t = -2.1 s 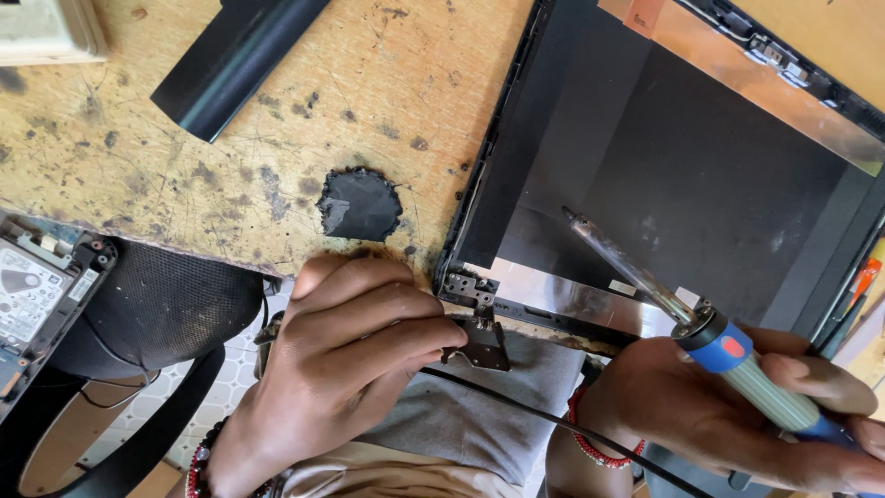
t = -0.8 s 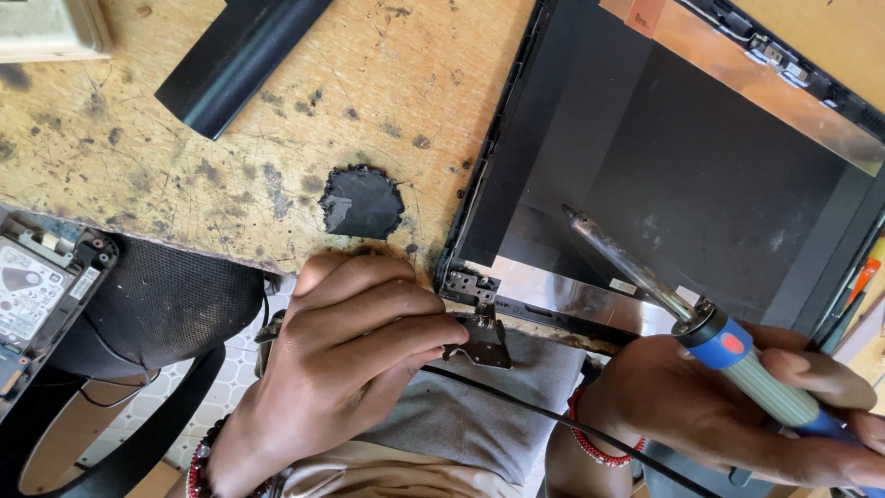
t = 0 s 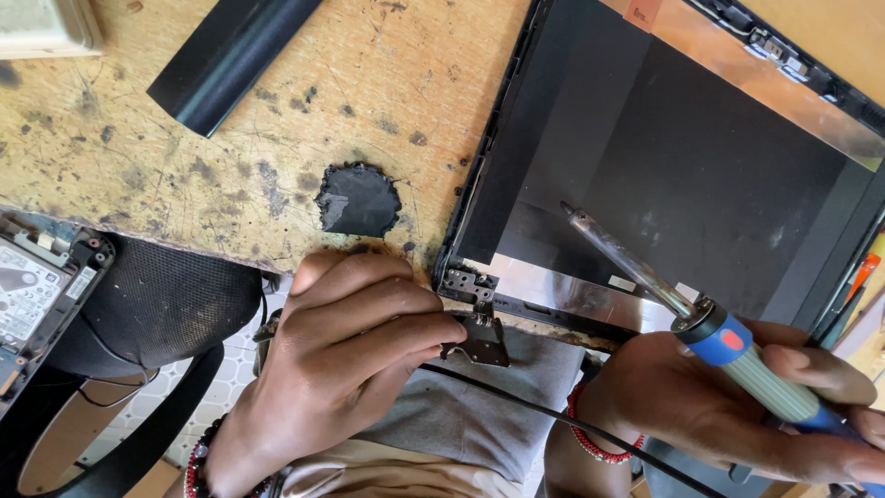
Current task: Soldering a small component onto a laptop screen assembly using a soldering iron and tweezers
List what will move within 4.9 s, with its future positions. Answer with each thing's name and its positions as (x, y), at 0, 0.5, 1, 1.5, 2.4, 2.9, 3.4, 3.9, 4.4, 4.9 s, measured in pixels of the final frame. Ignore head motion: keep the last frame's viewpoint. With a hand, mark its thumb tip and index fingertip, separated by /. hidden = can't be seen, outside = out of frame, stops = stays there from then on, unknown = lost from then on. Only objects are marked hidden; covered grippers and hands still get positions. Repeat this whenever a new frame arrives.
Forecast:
blue and grey soldering iron: (719, 339) (722, 342) (737, 345) (822, 367) outside outside hidden hidden (144, 370) (219, 300)
metal laptop hinge: (477, 314) (478, 315) (485, 319) (489, 353) (462, 184) (445, 76) stops
black tweezers: (838, 310) (842, 313) (870, 331) outside outside outside outside outside outside outside
left hand: (444, 345)/(458, 327) (447, 345)/(460, 330) (454, 350)/(467, 335) (460, 411)/(477, 385) (678, 395)/(750, 300) outside/(695, 468) outside outside (308, 497)/(329, 401) (347, 444)/(363, 364)
right hand: (816, 425)/outside (816, 376)/outside outside/(868, 419) outside outside outside outside outside outside outside

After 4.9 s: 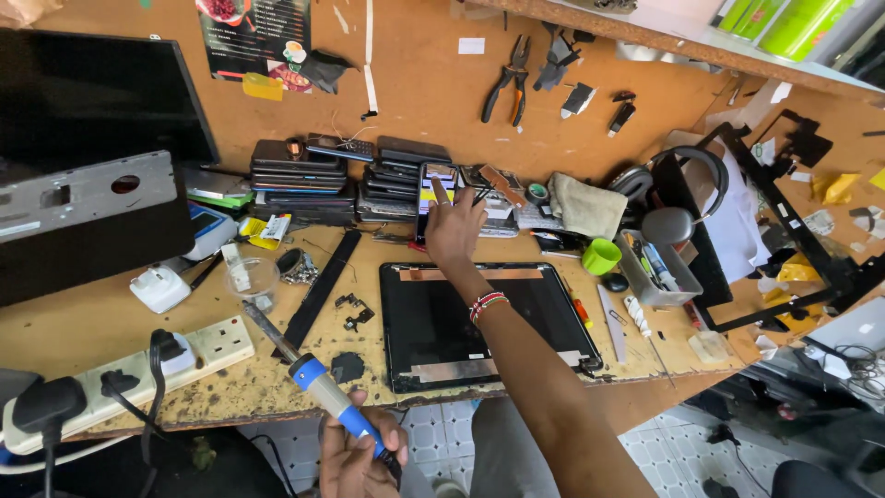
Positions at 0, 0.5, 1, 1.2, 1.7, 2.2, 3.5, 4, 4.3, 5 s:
blue and grey soldering iron: (308, 372) (304, 372) (320, 367) (313, 364) (311, 368) (288, 368) (289, 364) (286, 361) (282, 366) (324, 363)
black tweezers: (481, 198) (482, 194) (514, 193) (523, 193) (505, 160) (485, 152) (494, 164) (486, 166) (521, 153) hidden
black smartphone: (436, 201) (436, 201) (436, 201) (436, 201) (436, 201) (436, 204) (438, 208) (440, 212) (456, 189) (474, 324)
left hand: (368, 434)/(362, 395) (363, 430)/(359, 392) (377, 422)/(372, 390) (363, 423)/(362, 388) (370, 423)/(358, 385) (353, 417)/(337, 385) (353, 410)/(339, 382) (351, 410)/(339, 381) (350, 413)/(333, 383) (386, 415)/(376, 385)
right hand: (435, 203)/(436, 178) (430, 197)/(438, 175) (470, 197)/(480, 183) (493, 223)/(479, 194) (458, 190)/(465, 164) (440, 176)/(444, 157) (451, 191)/(451, 162) (457, 177)/(450, 176) (489, 154)/(480, 154) (478, 268)/(472, 269)

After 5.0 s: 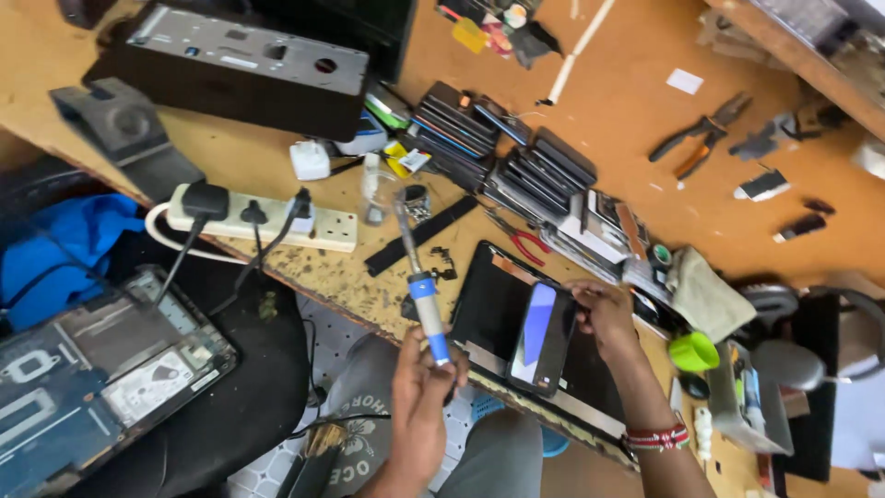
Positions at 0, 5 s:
blue and grey soldering iron: (422, 289) (351, 321)
left hand: (450, 364)/(453, 334) (410, 373)/(386, 332)
right hand: (573, 292)/(567, 289) (587, 417)/(617, 389)

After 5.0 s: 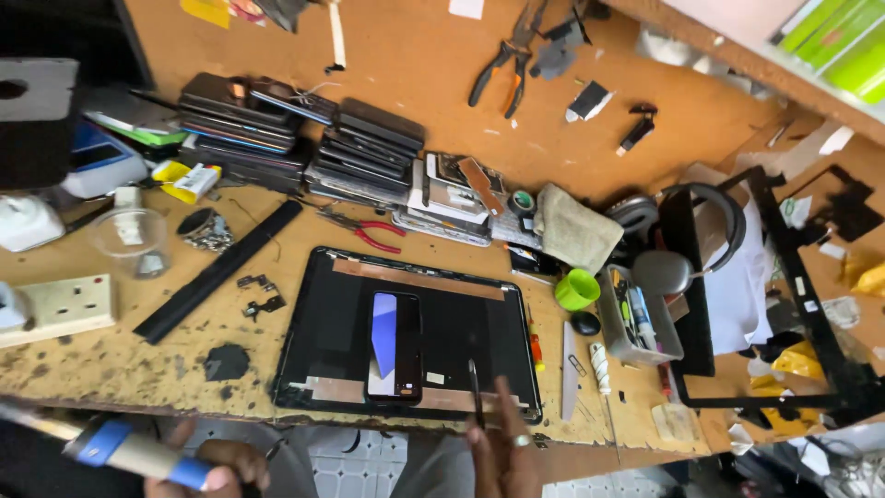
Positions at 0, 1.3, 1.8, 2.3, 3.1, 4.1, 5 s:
blue and grey soldering iron: (102, 443) (376, 374) (455, 368) (533, 363) (370, 295) (362, 327) (363, 313)
black tweezers: (477, 396) (467, 376) stops
round magnet covered in screws: (206, 231) (206, 231) (206, 231) (209, 230) (249, 328) (235, 373) (253, 419)
left hand: (222, 473)/(183, 427) (317, 492)/(306, 460) (184, 371)/(175, 333) (191, 236)/(216, 209) (236, 377)/(235, 293) (194, 414)/(253, 318) (215, 420)/(293, 370)
right hand: (472, 430)/(501, 380) (398, 418)/(376, 410) unknown

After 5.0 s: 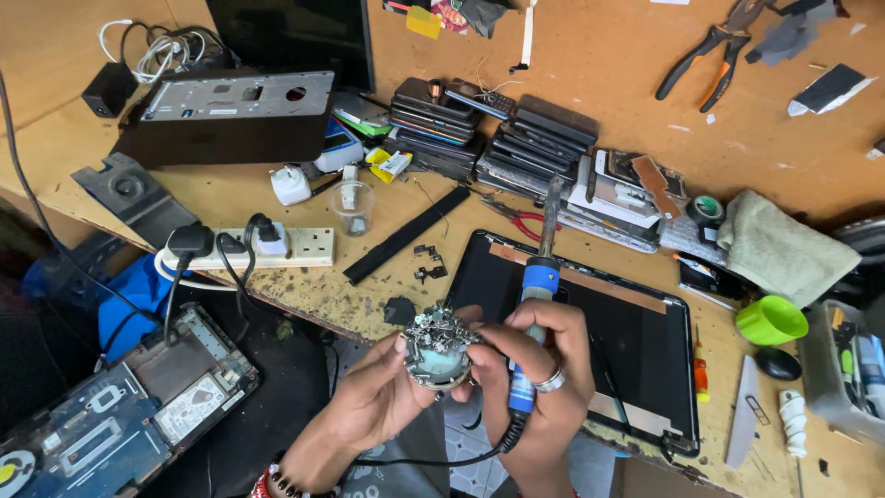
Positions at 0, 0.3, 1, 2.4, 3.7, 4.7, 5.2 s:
blue and grey soldering iron: (541, 279) (541, 280) (547, 304) (558, 321) (498, 322) (448, 269) (587, 345)
round magnet covered in screws: (438, 349) (447, 350) (456, 377) (449, 365) (423, 361) (403, 309) (420, 174)
left hand: (409, 344)/(464, 323) (414, 346)/(473, 363) (436, 364)/(471, 404) (413, 371)/(450, 331) (429, 392)/(388, 360) (424, 341)/(410, 274) (424, 199)/(412, 160)
right hand: (478, 343)/(481, 326) (495, 342)/(485, 332) (507, 367)/(500, 352) (479, 372)/(487, 364) (443, 381)/(458, 371) (406, 317)/(402, 304) (520, 383)/(531, 384)

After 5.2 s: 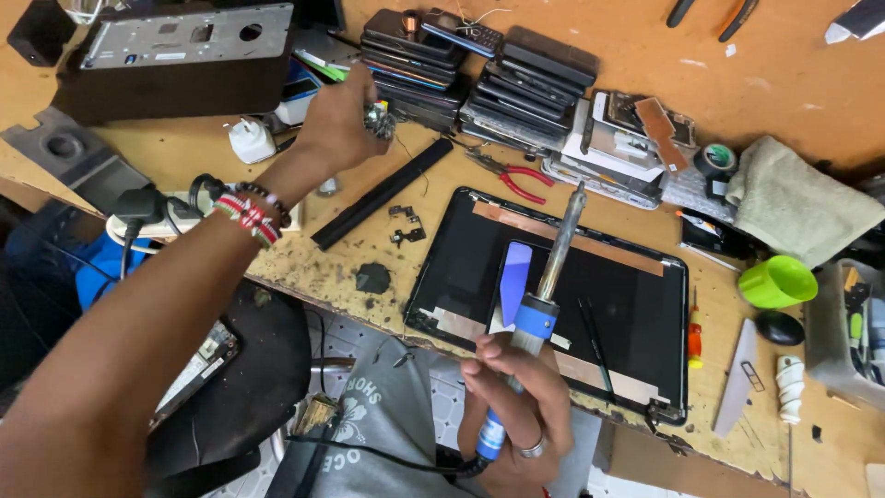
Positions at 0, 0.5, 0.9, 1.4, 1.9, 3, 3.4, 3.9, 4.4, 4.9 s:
blue and grey soldering iron: (535, 321) (581, 340) (582, 339) (594, 342) (592, 340) (527, 331) (398, 311) (277, 312) (290, 315) (295, 318)
round magnet covered in screws: (378, 122) (362, 168) stops
left hand: (384, 151)/(366, 105) (384, 128)/(366, 114) (362, 124)/(373, 104) (378, 125)/(371, 113) (367, 116)/(362, 122) (465, 356)/(454, 352) (417, 402)/(416, 382) (308, 373)/(330, 362) (311, 372)/(337, 364) (315, 377)/(338, 367)
right hand: (458, 364)/(468, 366) (530, 403)/(535, 371) (540, 389)/(542, 373) (555, 387)/(558, 364) (549, 388)/(549, 363) (530, 374)/(498, 353) (416, 381)/(419, 357) (438, 291)/(400, 258) (438, 291)/(398, 263) (442, 297)/(402, 269)

